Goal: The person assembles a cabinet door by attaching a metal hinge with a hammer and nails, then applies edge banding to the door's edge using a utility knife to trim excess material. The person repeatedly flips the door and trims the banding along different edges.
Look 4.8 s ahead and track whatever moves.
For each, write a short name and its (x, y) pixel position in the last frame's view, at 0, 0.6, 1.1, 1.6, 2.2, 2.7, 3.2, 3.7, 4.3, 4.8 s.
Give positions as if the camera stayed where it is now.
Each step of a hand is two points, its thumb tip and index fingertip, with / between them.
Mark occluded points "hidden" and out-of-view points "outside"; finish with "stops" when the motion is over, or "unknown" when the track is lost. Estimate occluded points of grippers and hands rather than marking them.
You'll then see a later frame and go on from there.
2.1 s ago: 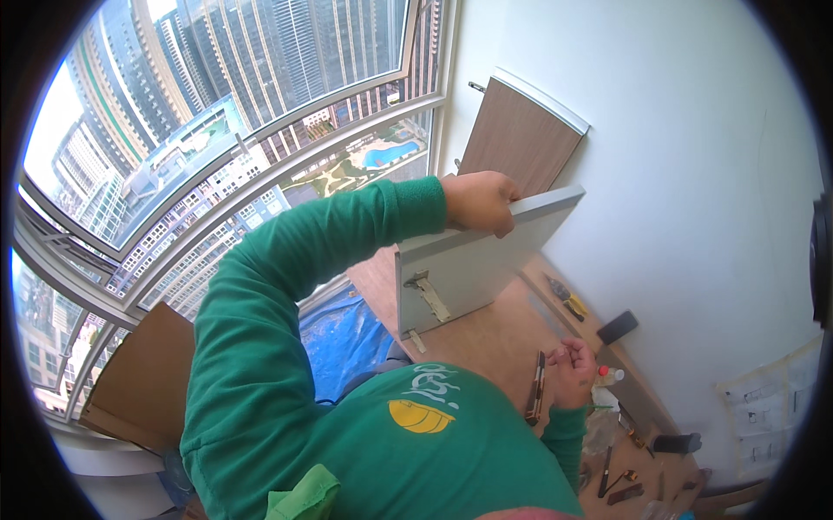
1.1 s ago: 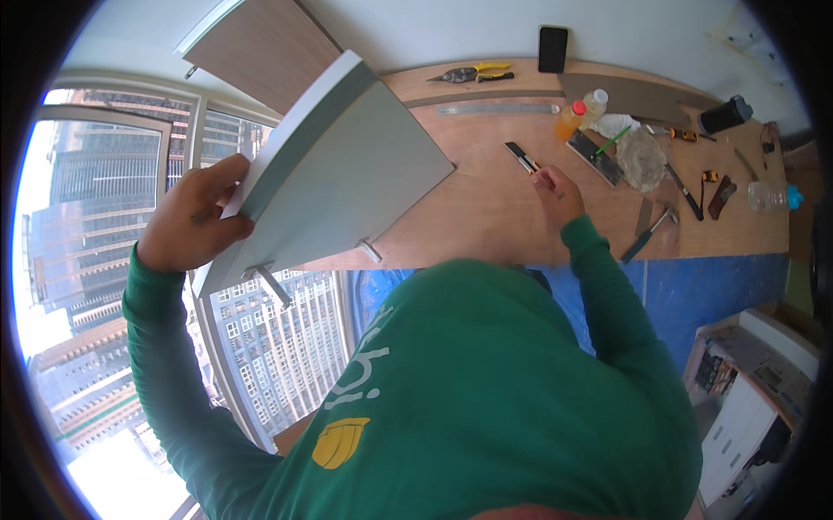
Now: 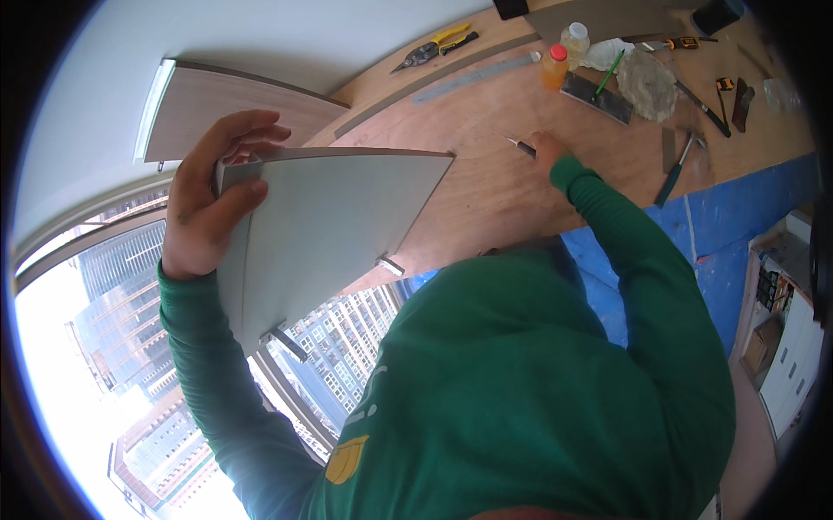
hinged cabinet door with white and wood-grain faces: (325, 227) (316, 204) (306, 201) (304, 203) (302, 201) (294, 204) (295, 206) (299, 200) stops
black and orange utility knife: (531, 151) (479, 172) (479, 171) (476, 169) (475, 168) (476, 170) (482, 174) (486, 174) (473, 167) (474, 167)
left hand: (246, 199)/(269, 113) (246, 221)/(277, 131) (250, 220)/(282, 130) (253, 221)/(280, 128) (260, 216)/(278, 119) (262, 217)/(283, 119) (263, 223)/(287, 131) (267, 223)/(288, 133) (271, 234)/(293, 147) (274, 230)/(298, 143)
right hand: (535, 156)/(534, 143) (482, 179)/(484, 172) (484, 177)/(484, 171) (483, 177)/(483, 172) (479, 176)/(483, 172) (483, 178)/(486, 175) (490, 182)/(492, 179) (493, 182)/(496, 178) (476, 171)/(480, 168) (483, 173)/(481, 169)

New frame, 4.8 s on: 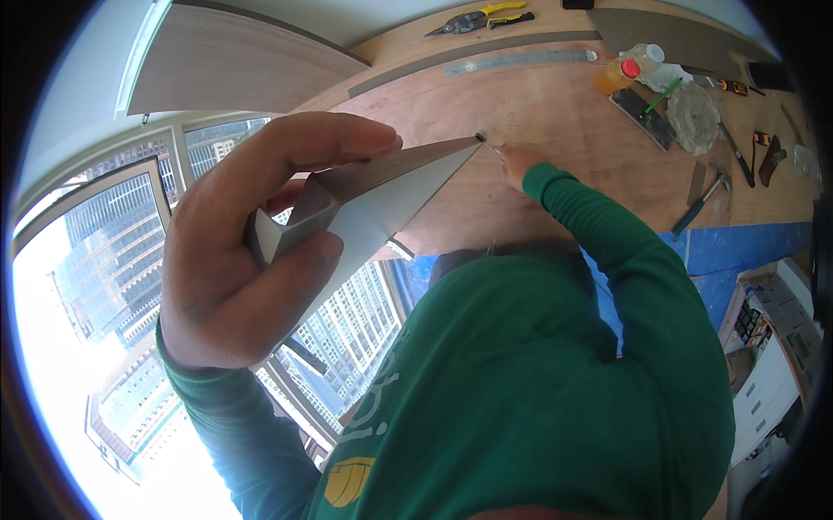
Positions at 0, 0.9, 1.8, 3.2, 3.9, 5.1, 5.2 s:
hinged cabinet door with white and wood-grain faces: (362, 221) (364, 217) (362, 205) (363, 208) (372, 202) (381, 235) (381, 236)
black and orange utility knife: (500, 152) (503, 152) (507, 156) (505, 153) (500, 148) (538, 108) (538, 109)
left hand: (311, 259)/(362, 131) (308, 264)/(366, 143) (311, 254)/(370, 140) (304, 252)/(369, 147) (315, 264)/(378, 156) (333, 279)/(397, 174) (332, 278)/(397, 173)
right hand: (510, 161)/(507, 156) (510, 162)/(510, 155) (518, 170)/(516, 164) (518, 170)/(515, 160) (511, 158)/(511, 154) (538, 124)/(540, 103) (539, 123)/(540, 101)

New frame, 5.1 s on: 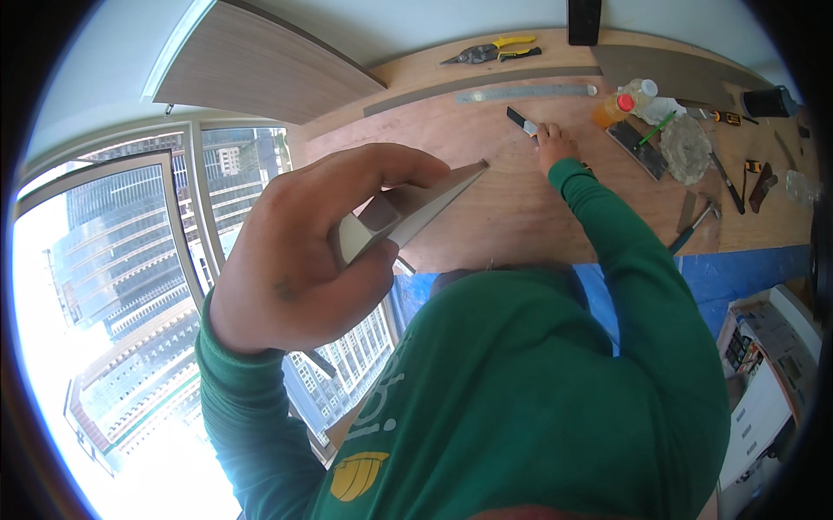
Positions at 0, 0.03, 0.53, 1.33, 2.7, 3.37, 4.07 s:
hinged cabinet door with white and wood-grain faces: (406, 218) (406, 219) (398, 202) (394, 213) (373, 282) (391, 264) (395, 258)
black and orange utility knife: (539, 134) (538, 134) (554, 142) stops
left hand: (361, 252)/(423, 171) (361, 251)/(423, 171) (351, 229)/(413, 154) (343, 218)/(405, 145) (390, 197)/(417, 127) (465, 178)/(424, 140) (488, 170)/(442, 122)
right hand: (538, 149)/(541, 129) (539, 148)/(541, 127) (494, 164)/(483, 153) (570, 243)/(567, 242) (592, 236)/(600, 242) (585, 189)/(594, 198) (586, 192)/(594, 200)

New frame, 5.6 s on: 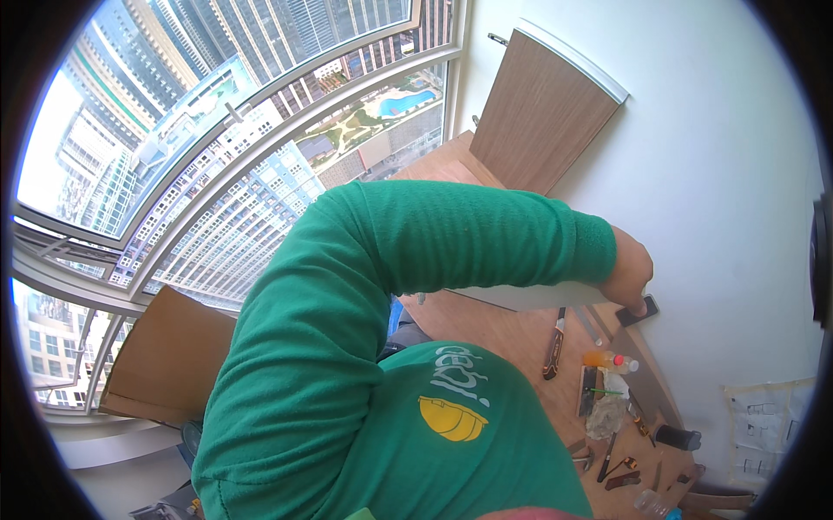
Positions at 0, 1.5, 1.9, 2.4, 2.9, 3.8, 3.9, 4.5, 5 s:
hinged cabinet door with white and wood-grain faces: (523, 295) (533, 280) (535, 274) (534, 275) (541, 287) (508, 337) (505, 336) (542, 293) (549, 263)
left hand: (637, 314)/(623, 285) (638, 305)/(623, 279) (639, 298)/(624, 274) (639, 296)/(627, 272) (633, 306)/(619, 272) (567, 422)/(574, 399) (566, 421)/(574, 400) (620, 298)/(612, 269) (556, 243)/(549, 205)
right hand: (521, 392)/(517, 397) (495, 423)/(494, 423) (502, 419)/(500, 419) (503, 416)/(500, 424) (500, 411)/(496, 417) (487, 413)/(485, 407) (493, 410)/(491, 403) (508, 399)/(504, 405) (611, 313)/(640, 291)

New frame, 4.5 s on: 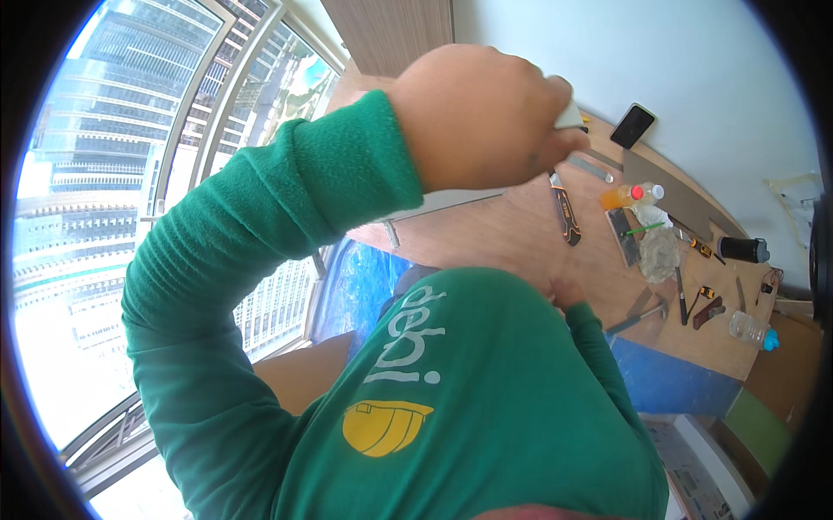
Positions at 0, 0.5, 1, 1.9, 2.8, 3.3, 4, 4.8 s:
hinged cabinet door with white and wood-grain faces: (445, 198) (417, 164) (352, 177) (402, 149) (359, 177) (399, 178) (444, 182) (435, 237)
left hand: (560, 141)/(527, 108) (401, 137)/(373, 98) (171, 209)/(194, 186) (376, 200)/(372, 196) (304, 211)/(304, 204) (434, 177)/(369, 138) (375, 178)/(329, 151) (368, 253)/(349, 206)
right hand: (547, 281)/(547, 288) (557, 171)/(582, 118) (448, 103)/(420, 55) (438, 84)/(425, 43) (440, 111)/(426, 66) (458, 130)/(441, 79) (575, 247)/(583, 233) (559, 222)/(568, 217)

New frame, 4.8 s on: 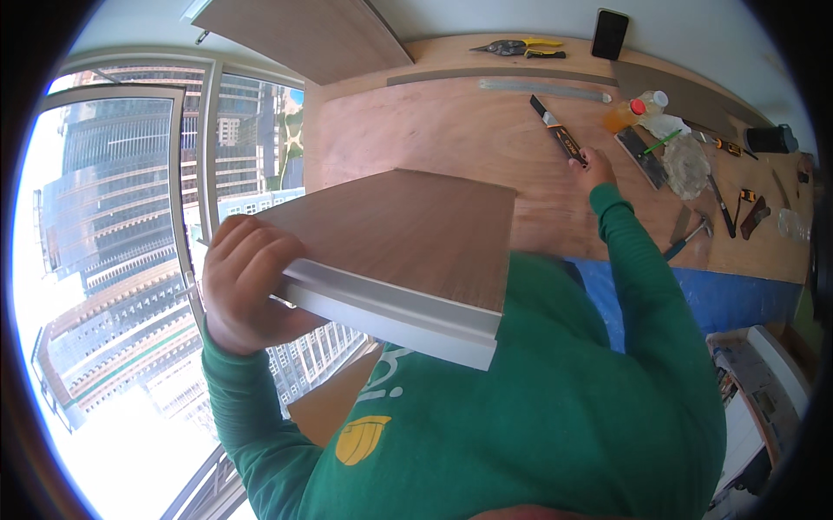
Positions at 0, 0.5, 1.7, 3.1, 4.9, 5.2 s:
hinged cabinet door with white and wood-grain faces: (397, 247) (407, 213) (356, 170) (351, 164) (359, 170) (357, 168)
black and orange utility knife: (561, 134) (557, 130) (428, 169) (442, 171) (557, 190) (468, 158)
left hand: (338, 284)/(297, 253) (329, 251)/(299, 190) (339, 230)/(302, 181) (348, 231)/(302, 175) (347, 234)/(294, 177) (345, 231)/(300, 181)
right hand: (571, 161)/(581, 153) (562, 154)/(572, 133) (436, 175)/(444, 178) (453, 176)/(465, 181) (571, 202)/(580, 209) (478, 167)/(484, 172)

